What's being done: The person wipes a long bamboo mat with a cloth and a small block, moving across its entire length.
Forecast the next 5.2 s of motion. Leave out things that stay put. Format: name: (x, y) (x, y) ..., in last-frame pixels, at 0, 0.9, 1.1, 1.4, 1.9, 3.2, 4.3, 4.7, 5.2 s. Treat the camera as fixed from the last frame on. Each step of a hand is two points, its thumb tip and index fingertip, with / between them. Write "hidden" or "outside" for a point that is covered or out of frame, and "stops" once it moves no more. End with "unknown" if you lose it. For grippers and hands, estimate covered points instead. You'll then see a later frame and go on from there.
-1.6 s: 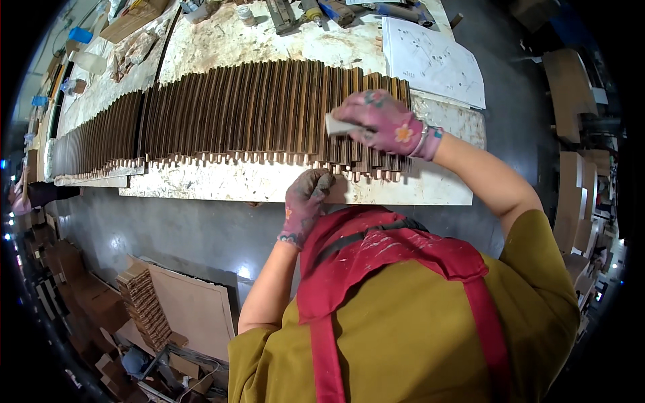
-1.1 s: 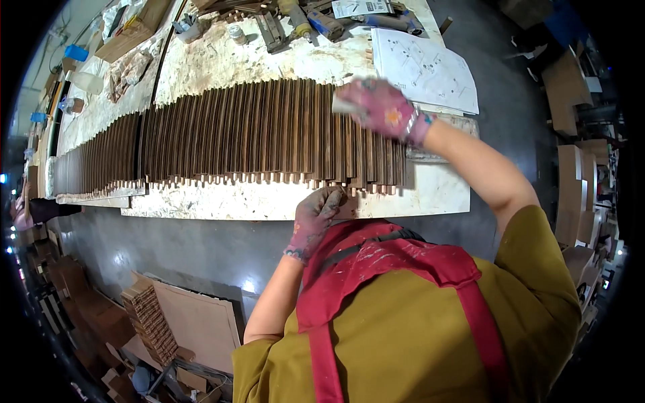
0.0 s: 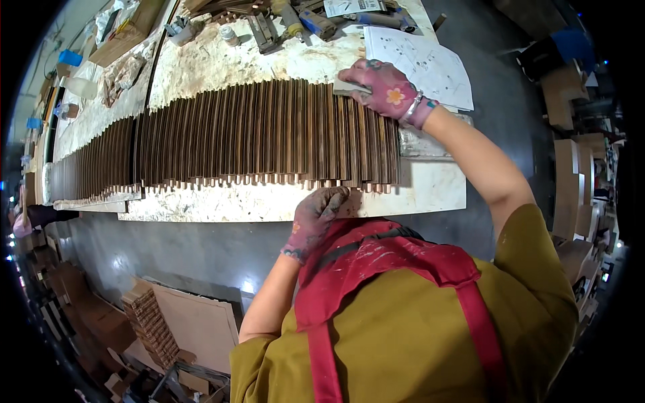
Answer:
small grey sanding block: (349, 88) (348, 105) (345, 129) (344, 91) (349, 156) (365, 197) (380, 136) (382, 161) (386, 174)
left hand: (339, 200)/(342, 192) (343, 206)/(348, 182) (342, 204)/(349, 179) (342, 203)/(350, 180) (342, 202)/(350, 182) (342, 208)/(343, 193) (368, 210)/(369, 199) (378, 206)/(379, 196) (373, 210)/(380, 195)
right hand: (353, 108)/(342, 91) (352, 116)/(341, 95) (351, 128)/(337, 111) (355, 98)/(338, 84) (361, 152)/(344, 138) (375, 190)/(357, 171) (387, 150)/(371, 129) (389, 158)/(373, 142) (396, 175)/(378, 152)

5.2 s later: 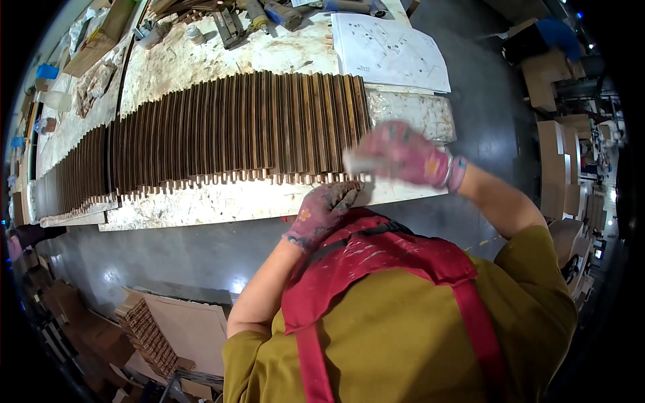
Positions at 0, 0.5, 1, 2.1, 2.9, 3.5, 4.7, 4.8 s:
small grey sanding block: (360, 162) (357, 94) (377, 163) (336, 101) (336, 77) (341, 145) (315, 136) (329, 169)
left hand: (349, 202)/(356, 185) (353, 197)/(356, 187) (352, 198)/(354, 187) (344, 204)/(347, 190) (341, 195)/(339, 186) (341, 199)/(342, 184) (335, 200)/(336, 181) (335, 198)/(336, 183)
right hand: (370, 163)/(349, 140) (366, 98)/(353, 82) (383, 171)/(372, 147) (346, 104)/(331, 87) (342, 83)/(329, 67) (357, 148)/(338, 133) (324, 137)/(307, 123) (333, 155)/(315, 142)

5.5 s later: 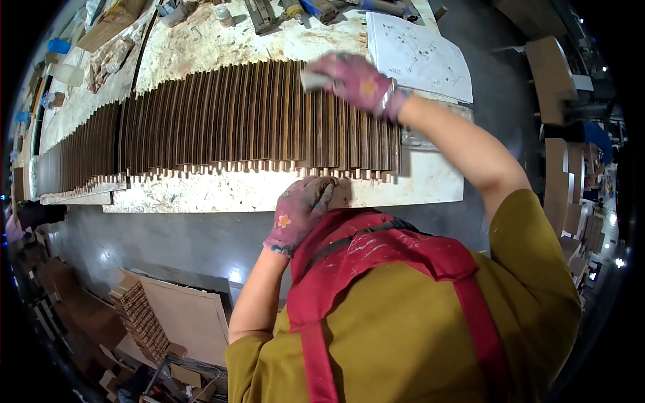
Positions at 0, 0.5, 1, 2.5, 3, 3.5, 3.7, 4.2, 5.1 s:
small grey sanding block: (315, 80) (301, 94) (294, 119) (250, 73) (235, 57) (234, 135) (241, 135) (211, 115) (207, 100)
left hand: (331, 192)/(331, 182) (330, 190)/(330, 180) (309, 186)/(309, 175) (270, 190)/(272, 172) (260, 189)/(264, 172) (256, 182)/(257, 170) (249, 184)/(251, 174) (234, 187)/(235, 173) (226, 183)/(230, 173)
right hand: (321, 92)/(311, 78) (303, 102)/(298, 89) (298, 120)/(287, 108) (250, 84)/(249, 72) (228, 70)/(232, 61) (243, 139)/(232, 132) (235, 131)/(230, 122) (213, 115)/(209, 110) (207, 103)/(206, 96)

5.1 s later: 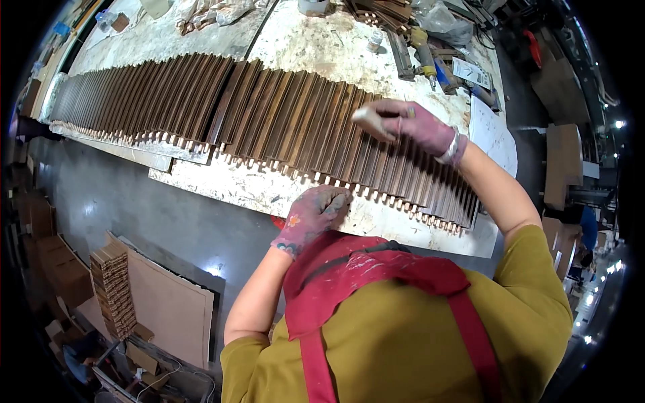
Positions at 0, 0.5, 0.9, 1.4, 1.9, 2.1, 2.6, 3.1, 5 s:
small grey sanding block: (373, 124) (326, 97) (318, 76) (312, 92) (344, 119) (300, 88) (288, 88) (280, 141) (292, 158)
left hand: (342, 202)/(342, 193) (339, 202)/(341, 193) (341, 198)/(340, 193) (343, 200)/(343, 193) (326, 204)/(330, 189) (326, 196)/(327, 183) (307, 183)/(310, 176) (291, 177)/(296, 173) (268, 174)/(272, 167)
right hand: (382, 129)/(363, 116) (331, 104)/(316, 92) (320, 87)/(310, 71) (317, 103)/(310, 86) (353, 103)/(335, 103) (304, 93)/(296, 76) (294, 99)/(288, 85) (293, 147)/(280, 130) (291, 152)/(279, 136)

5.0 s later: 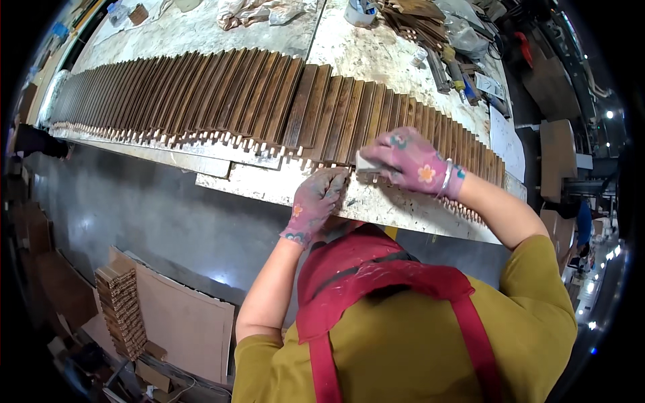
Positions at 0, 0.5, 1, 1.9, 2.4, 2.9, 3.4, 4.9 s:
small grey sanding block: (370, 162) (338, 96) (330, 76) (313, 81) (338, 132) (327, 151) (290, 114) (236, 57)
left hand: (342, 177)/(340, 171) (328, 182)/(328, 173) (319, 175)/(319, 172) (286, 164)/(288, 135) (282, 158)/(284, 134) (271, 180)/(276, 152) (251, 162)/(246, 133) (197, 140)/(189, 117)
right hand: (369, 156)/(356, 141) (344, 101)/(331, 91) (332, 91)/(326, 81) (319, 87)/(310, 70) (341, 132)/(326, 112) (336, 148)/(317, 133) (291, 110)/(277, 95) (242, 61)/(235, 49)

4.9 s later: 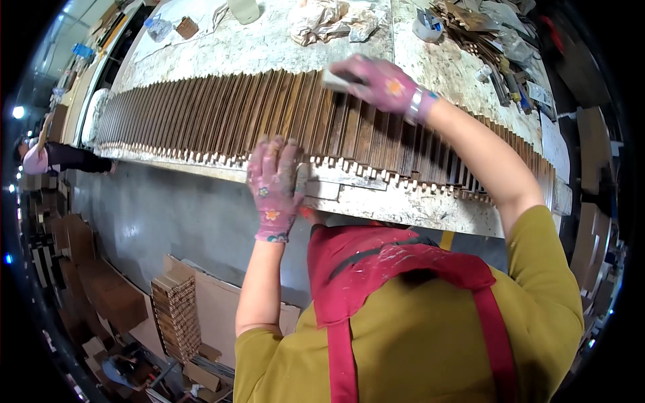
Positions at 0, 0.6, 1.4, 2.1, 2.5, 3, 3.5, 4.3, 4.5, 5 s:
small grey sanding block: (338, 82) (331, 71) (324, 149) (275, 90) (250, 80) (237, 101) (217, 82) (222, 143) (200, 75) (217, 72)
left hand: (306, 165)/(295, 142) (301, 166)/(296, 130) (282, 168)/(267, 121) (268, 170)/(248, 125) (231, 160)/(209, 118) (238, 164)/(220, 120) (202, 162)/(189, 115) (198, 157)/(183, 117) (187, 156)/(171, 120) (191, 159)/(174, 121)
right hand: (346, 86)/(335, 73) (338, 88)/(331, 76) (329, 143)/(320, 130) (282, 100)/(279, 93) (261, 85)/(251, 75) (249, 117)/(239, 99) (223, 92)/(220, 79) (230, 143)/(220, 130) (208, 83)/(201, 71) (224, 82)/(217, 70)

